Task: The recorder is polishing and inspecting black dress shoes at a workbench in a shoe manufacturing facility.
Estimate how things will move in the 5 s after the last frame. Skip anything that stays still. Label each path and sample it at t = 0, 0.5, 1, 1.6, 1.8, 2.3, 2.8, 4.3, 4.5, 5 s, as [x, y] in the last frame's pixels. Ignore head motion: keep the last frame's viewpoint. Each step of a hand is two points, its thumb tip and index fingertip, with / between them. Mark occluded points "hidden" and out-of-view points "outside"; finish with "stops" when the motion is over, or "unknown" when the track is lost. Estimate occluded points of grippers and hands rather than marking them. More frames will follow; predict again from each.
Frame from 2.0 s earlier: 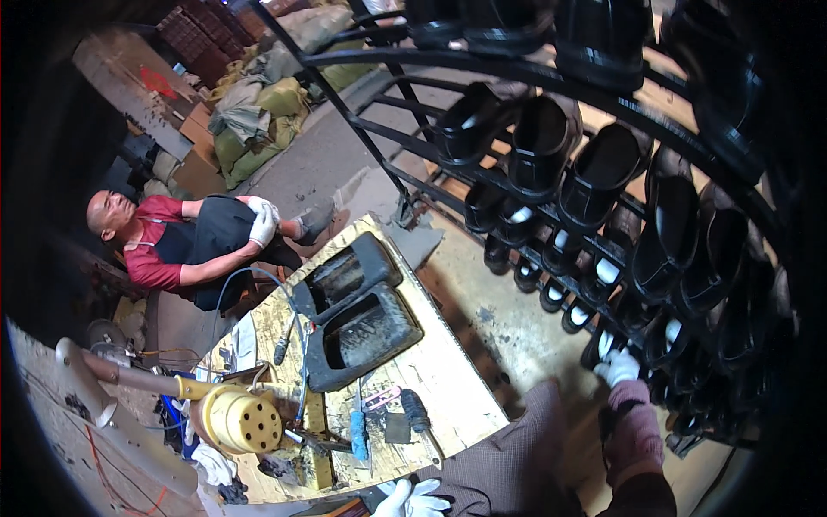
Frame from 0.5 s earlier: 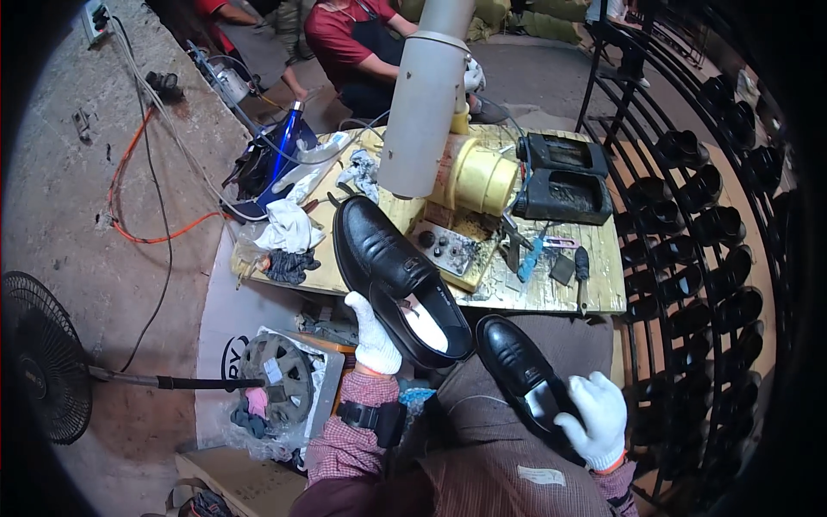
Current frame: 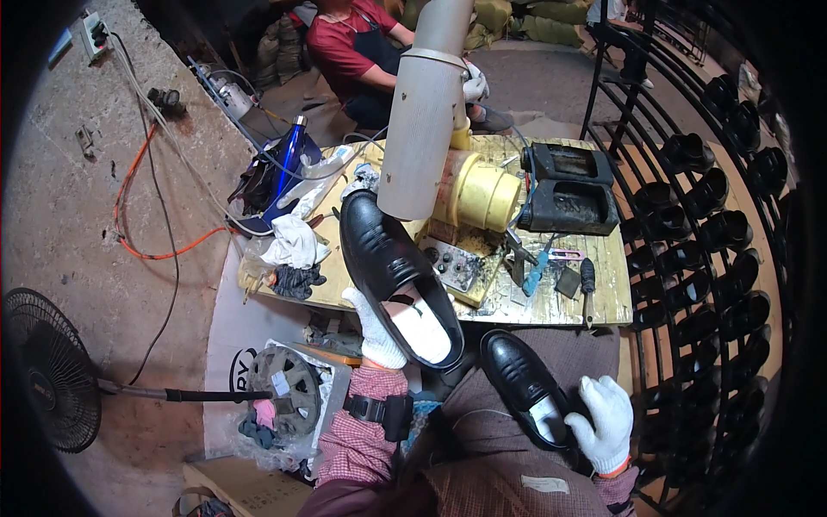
black leather loafer: [398, 277] [399, 304] [411, 281] [402, 316] [406, 323] [407, 275] [381, 290] [529, 369] stops
black leather loafer: [530, 390] [530, 390] [530, 390] [530, 390] [530, 390] [530, 390] [522, 386] [419, 310] [418, 291] [418, 269]
left hand: [344, 290]/[406, 265] [365, 304]/[415, 284] [355, 289]/[398, 272] [354, 311]/[417, 294] [375, 315]/[424, 300] [352, 277]/[393, 254] [334, 303]/[373, 277] [373, 323]/[433, 307] [372, 299]/[429, 277] [371, 271]/[425, 257]
right hand: [565, 419]/[587, 382] [576, 327]/[594, 284] [584, 318]/[594, 281] [588, 313]/[595, 279] [589, 317]/[595, 284] [573, 407]/[595, 360] [555, 408]/[558, 376] [564, 399]/[582, 360] stops

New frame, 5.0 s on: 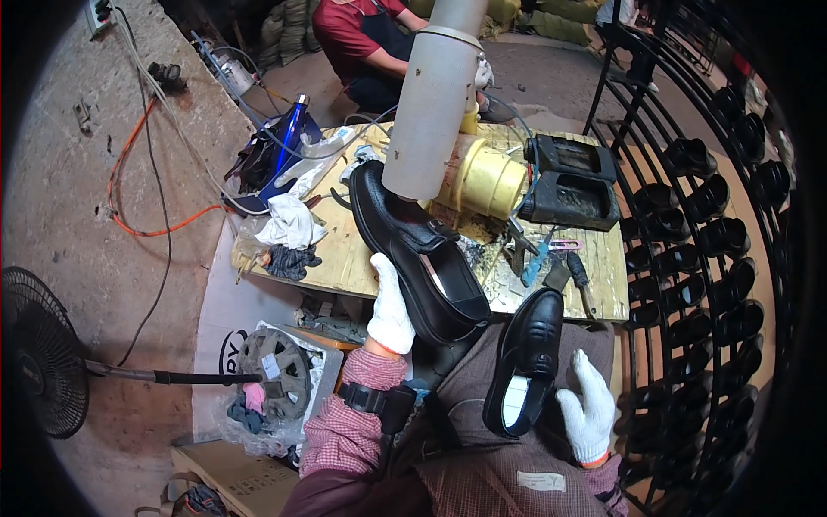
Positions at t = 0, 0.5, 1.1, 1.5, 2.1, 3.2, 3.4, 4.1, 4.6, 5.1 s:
black leather loafer: [525, 362] [525, 362] [526, 361] [526, 362] [524, 354] [596, 338] [599, 329] [657, 366] [649, 395] [637, 381]
black leather loafer: [417, 253] [393, 286] [381, 249] [369, 241] [436, 337] [542, 346] [545, 340] [612, 360] [626, 397] [630, 356]
left hand: [370, 253]/[425, 242] [376, 290]/[427, 276] [351, 246]/[405, 230] [332, 238]/[372, 210] [402, 340]/[437, 339] [536, 375]/[549, 370] [540, 378]/[552, 374] [581, 384]/[595, 374] [502, 332]/[506, 348] [499, 334]/[500, 361]
right hand: [562, 395]/[581, 358] [561, 395]/[579, 359] [543, 434]/[526, 408] [530, 437]/[516, 410] [517, 434]/[516, 414] [535, 459]/[534, 424] [535, 447]/[541, 408] [560, 455]/[587, 423] [620, 418]/[628, 408] [611, 374]/[619, 376]

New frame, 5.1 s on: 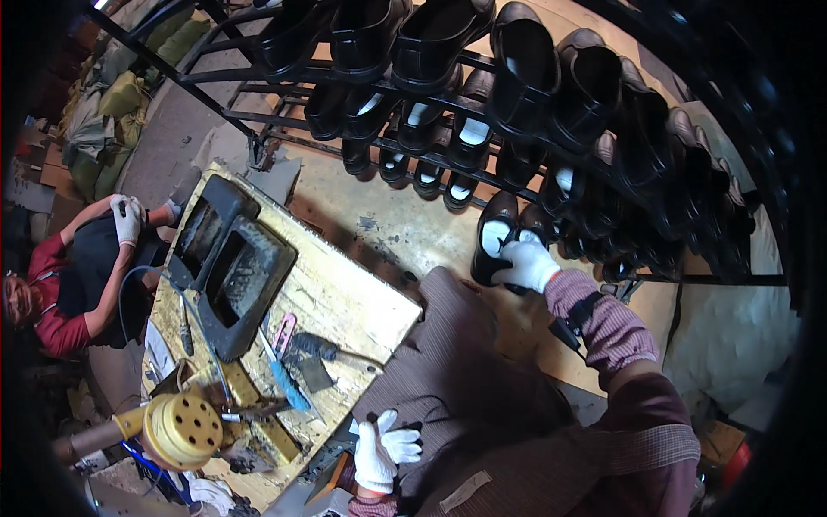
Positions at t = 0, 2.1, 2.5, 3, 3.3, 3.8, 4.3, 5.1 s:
black leather loafer: [429, 177] [355, 464] [267, 468] [254, 475] [282, 496] [276, 487] [249, 498] [213, 506]
black leather loafer: [460, 190] [400, 457] [426, 446] [428, 419] stops
left hand: [358, 423]/[393, 416] outside/[324, 480] outside/[241, 484] outside/[228, 472] outside/[256, 489] outside/[250, 483] outside/[224, 481] outside/[188, 491]
right hand: [496, 279]/[508, 261] [479, 491]/[431, 502] [453, 483]/[419, 463] [463, 446]/[424, 418] [462, 443]/[423, 414] [463, 442]/[425, 413] [459, 438]/[425, 406] [458, 439]/[426, 406]

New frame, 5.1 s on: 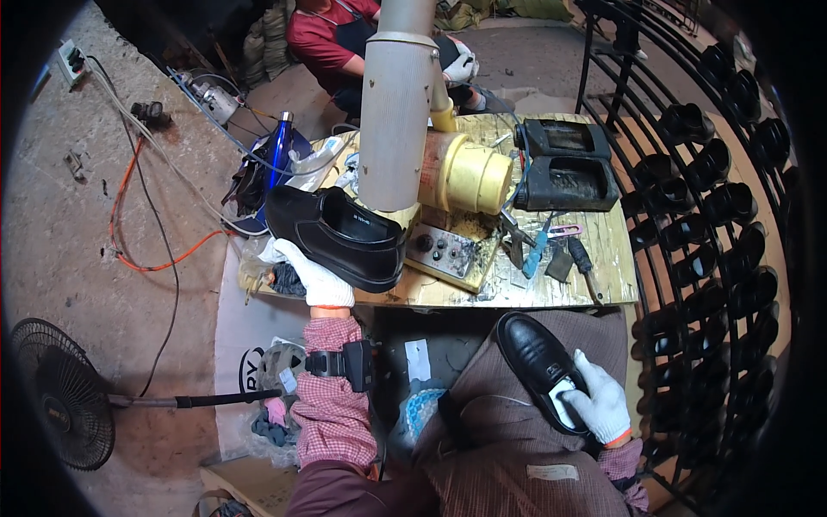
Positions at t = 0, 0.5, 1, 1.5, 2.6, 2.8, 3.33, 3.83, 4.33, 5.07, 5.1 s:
black leather loafer: [336, 235] [408, 323] [533, 354] stops
black leather loafer: [545, 371] [561, 377] [522, 319] [412, 288] [391, 285] [386, 269] [350, 242] [422, 358] [429, 356] [433, 314] [436, 315]
left hand: [273, 242]/[307, 206] [347, 312]/[419, 295] [458, 326]/[496, 315] [372, 301]/[436, 279] [382, 284]/[421, 266] [353, 270]/[410, 248] [306, 247]/[346, 214] [409, 351]/[455, 356] [408, 357]/[464, 358] [385, 320]/[450, 309] [392, 320]/[449, 310]
right hand: [568, 397]/[582, 354] [591, 394]/[590, 373] [563, 374]/[566, 333] [567, 382]/[578, 338] [574, 391]/[586, 356] [574, 391]/[585, 356] [569, 389]/[581, 351] [544, 400]/[577, 347] [552, 417]/[552, 380] [540, 434]/[531, 403] [541, 433]/[532, 404]

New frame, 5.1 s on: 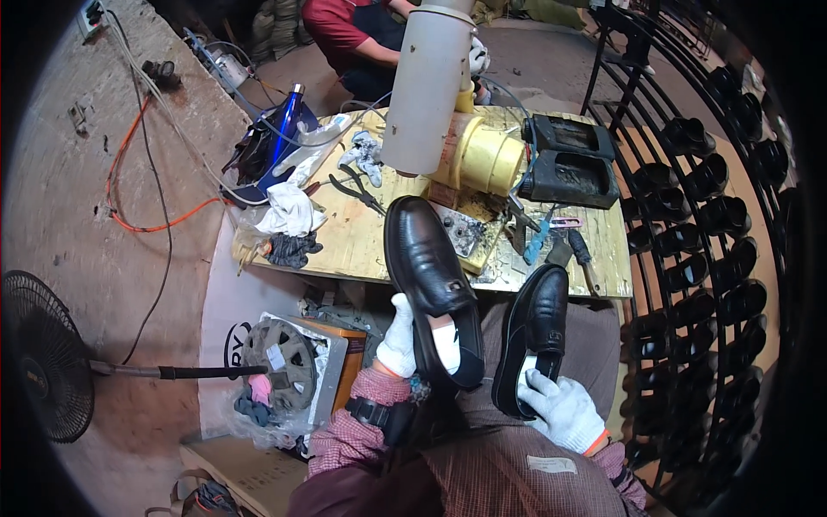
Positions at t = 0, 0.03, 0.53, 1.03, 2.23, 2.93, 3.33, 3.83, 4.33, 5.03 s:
black leather loafer: [532, 341] [533, 341] [567, 334] [654, 341] hidden hidden hidden hidden hidden hidden
black leather loafer: [434, 292] [437, 293] [468, 297] [636, 335] hidden hidden hidden hidden hidden hidden
black leather loafer: hidden hidden hidden [695, 229] [617, 214] [670, 309] [659, 348] [401, 268] [403, 230] [501, 370]
black leather loafer: hidden hidden hidden [700, 252] hidden [681, 316] [682, 345] [548, 362] [546, 363] [619, 360]
left hand: [387, 294]/[451, 289] [394, 295]/[450, 291] [445, 304]/[479, 313] [539, 286]/[555, 309] [482, 286]/[481, 292] [494, 277]/[504, 279] [517, 350]/[549, 321] [352, 294]/[404, 258] [346, 243]/[415, 224] [441, 366]/[481, 361]
right hand: [533, 422]/[525, 389] [534, 421]/[526, 390] [558, 437]/[558, 411] [622, 427]/[626, 395] [602, 237]/[611, 222] [661, 319]/[651, 330] [568, 451]/[584, 409] [540, 426]/[550, 397] [557, 393]/[582, 347] [522, 335]/[544, 266]

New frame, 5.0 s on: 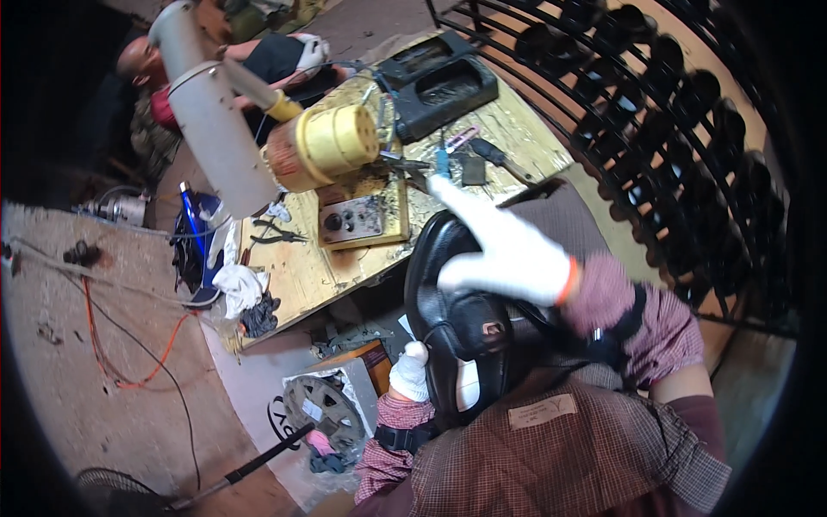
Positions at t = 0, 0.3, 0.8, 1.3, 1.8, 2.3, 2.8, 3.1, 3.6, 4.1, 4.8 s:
black leather loafer: [455, 323] [450, 324] [465, 319] [475, 324] [478, 321] [472, 315] [463, 309] [458, 314] [467, 315] [466, 313] [433, 311]
dark-headed polishing brush: [496, 158] [496, 158] [496, 158] [496, 158] [496, 158] [496, 158] [479, 162] [495, 229] [503, 293] [497, 278] [490, 156]
small dark square pad: [473, 171] [473, 171] [465, 158] hidden hidden hidden [524, 134] stops
left hand: [412, 345]/[460, 313] [393, 327]/[459, 319] [404, 329]/[459, 312] [420, 340]/[449, 326] [422, 340]/[456, 322] [412, 334]/[460, 318] [401, 330]/[439, 320] [404, 337]/[433, 322] [412, 343]/[440, 320] [409, 340]/[442, 321] [373, 336]/[438, 304]
right hand: [460, 276]/[447, 197] [502, 162]/[496, 128] [466, 187]/[454, 158] [503, 298]/[472, 301] [503, 279]/[476, 267] [504, 201]/[483, 186] [504, 176]/[492, 149] [522, 233]/[500, 202] [532, 295]/[511, 258] [526, 273]/[513, 242] [510, 192]/[511, 146]

